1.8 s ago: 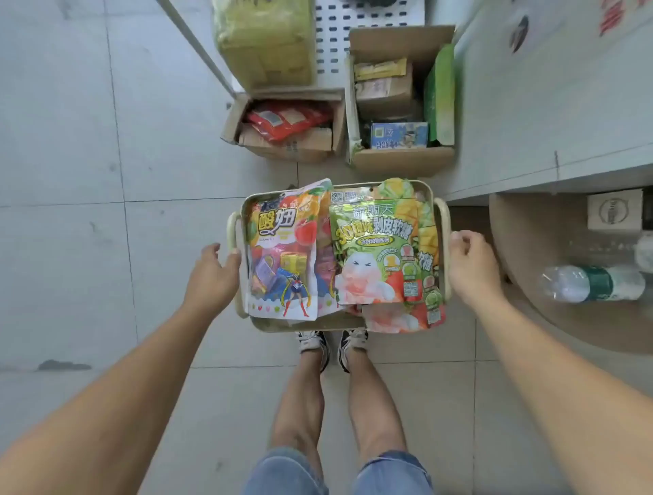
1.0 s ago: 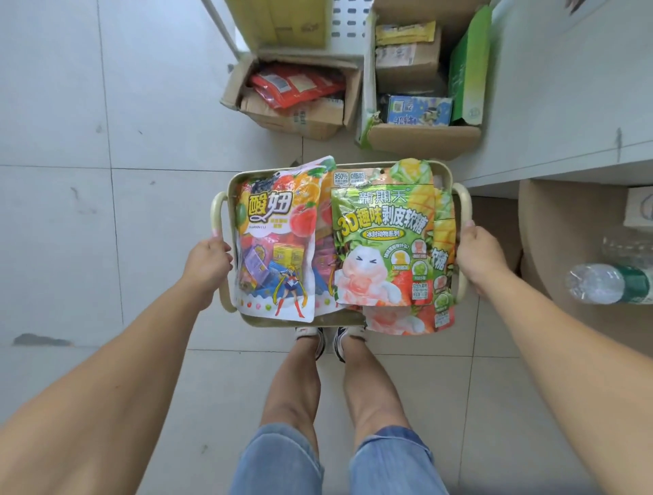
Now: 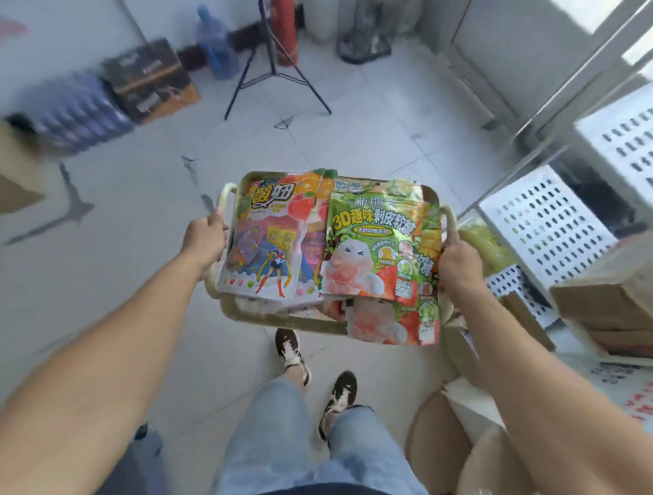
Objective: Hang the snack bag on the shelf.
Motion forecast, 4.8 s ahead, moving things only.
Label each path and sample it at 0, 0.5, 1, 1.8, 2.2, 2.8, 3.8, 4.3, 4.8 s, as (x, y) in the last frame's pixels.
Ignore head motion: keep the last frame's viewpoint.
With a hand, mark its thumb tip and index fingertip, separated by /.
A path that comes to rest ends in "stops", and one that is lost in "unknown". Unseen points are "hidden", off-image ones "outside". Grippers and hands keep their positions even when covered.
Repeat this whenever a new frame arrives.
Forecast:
beige plastic basket with handles: (330, 253) (166, 220) (31, 196) outside outside outside outside outside outside
green gummy snack bag: (371, 241) (165, 174) outside outside outside outside outside outside outside
green gummy snack bag: (402, 296) (219, 215) (50, 143) outside outside outside outside outside outside
colorful fruit candy bag: (272, 235) (84, 223) outside outside outside outside outside outside outside
left hand: (217, 206)/(229, 230) outside/(7, 237) outside outside outside outside outside outside outside
right hand: (456, 238)/(439, 245) (248, 125)/(257, 161) (45, 67)/(70, 94) outside outside outside outside outside outside

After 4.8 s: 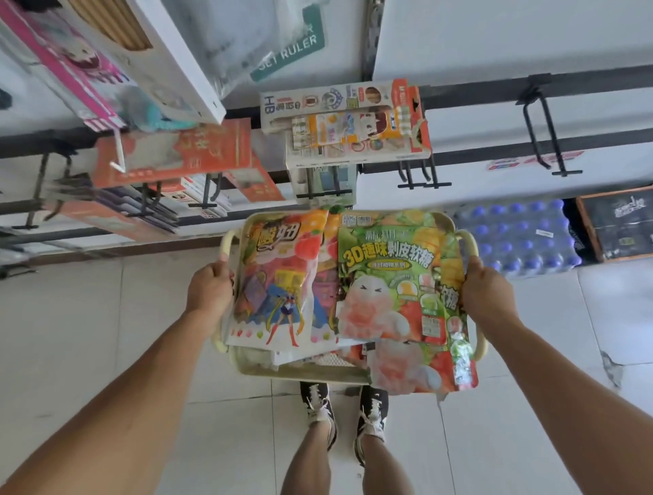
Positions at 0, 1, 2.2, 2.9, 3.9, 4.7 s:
beige plastic basket with handles: (349, 298) (350, 283) stops
green gummy snack bag: (389, 278) (392, 265) (400, 258) (412, 300) hidden hidden
green gummy snack bag: (426, 337) (433, 322) (445, 335) stops
colorful fruit candy bag: (276, 279) (285, 265) (296, 258) stops
left hand: (222, 250)/(234, 278) (227, 239)/(238, 263) (366, 289)/(350, 254) (356, 321)/(372, 334) unknown
right hand: (480, 263)/(469, 275) (479, 250)/(468, 273) (404, 320)/(384, 274) (462, 381)/(416, 334) unknown

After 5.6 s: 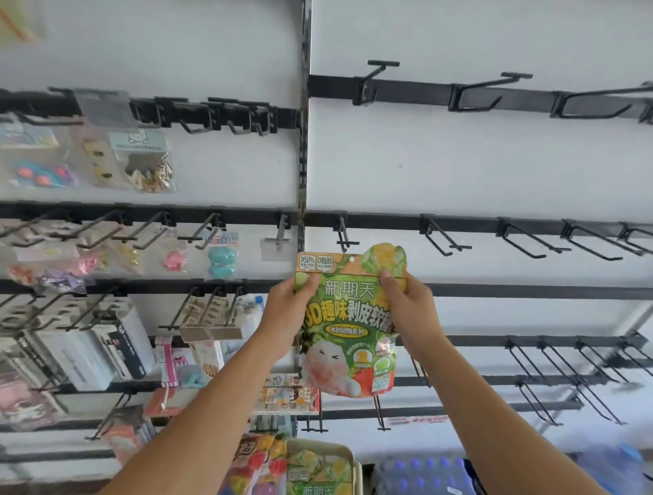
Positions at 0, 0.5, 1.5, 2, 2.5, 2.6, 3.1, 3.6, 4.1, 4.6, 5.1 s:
green gummy snack bag: (350, 322) (346, 307) (337, 279) (338, 273) stops
green gummy snack bag: (319, 480) (319, 480) (319, 480) (319, 480) (319, 480) (319, 480) (319, 480) outside outside outside outside
left hand: (317, 275)/(327, 281) (314, 263)/(323, 270) (314, 242)/(308, 255) (317, 245)/(308, 257) (307, 343)/(296, 321) (300, 370)/(289, 346) outside/(276, 494) outside outside outside outside
right hand: (383, 268)/(372, 283) (374, 254)/(364, 265) (366, 240)/(368, 260) (367, 239)/(377, 241) (346, 340)/(358, 318) (341, 367)/(351, 344) outside/(343, 482) outside outside outside outside

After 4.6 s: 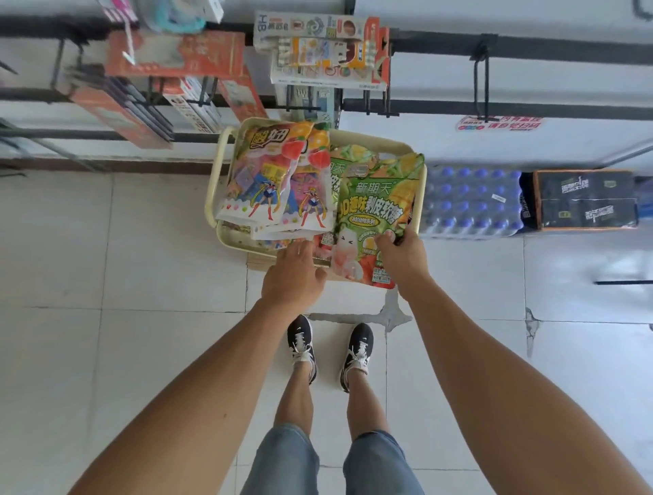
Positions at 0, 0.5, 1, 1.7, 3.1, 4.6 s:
green gummy snack bag: (374, 219) (429, 220) (557, 99) hidden hidden hidden
left hand: (321, 265)/(312, 244) (362, 220)/(342, 197) unknown
right hand: (383, 234)/(386, 236) (452, 240)/(453, 233) (645, 158)/(643, 123) unknown

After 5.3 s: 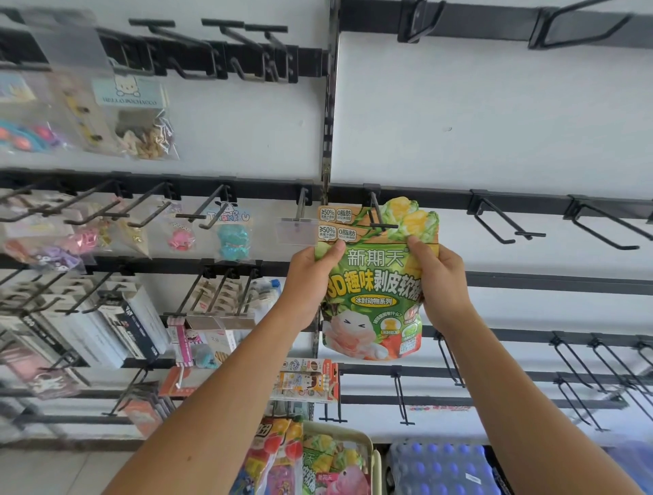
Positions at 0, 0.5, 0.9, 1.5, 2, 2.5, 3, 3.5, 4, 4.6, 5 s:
green gummy snack bag: (374, 288) (375, 284) (378, 287) (374, 290) (367, 273) (365, 267) (358, 264) stops
colorful fruit candy bag: (261, 454) (261, 454) (261, 454) (261, 454) (261, 454) (261, 454) (261, 454) (261, 454) (261, 454) (259, 468) (260, 489)
left hand: (342, 242)/(346, 257) (343, 234)/(351, 253) (350, 230)/(345, 244) (343, 236)/(342, 250) (338, 226)/(333, 243) (341, 218)/(326, 241) (333, 268)/(308, 264) (277, 450)/(271, 452) outside outside outside
right hand: (410, 239)/(396, 248) (407, 228)/(396, 246) (402, 231)/(398, 244) (401, 237)/(399, 249) (403, 225)/(400, 258) (399, 216)/(415, 235) (401, 270)/(422, 261) (362, 430)/(368, 420) outside (244, 484)/(264, 475) outside

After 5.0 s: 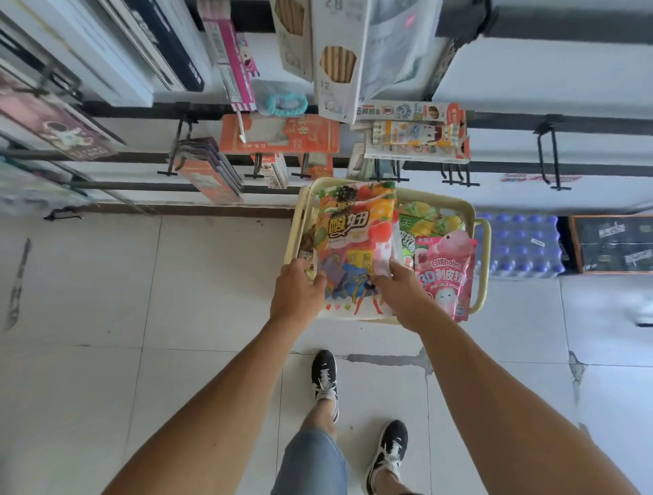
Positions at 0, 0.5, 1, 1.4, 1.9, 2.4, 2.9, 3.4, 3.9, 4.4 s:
colorful fruit candy bag: (353, 248) (428, 312) outside outside outside outside outside outside outside outside
left hand: (322, 270)/(309, 261) (430, 356)/(418, 346) outside unknown
right hand: (375, 279)/(367, 273) (508, 381)/(492, 358) outside unknown

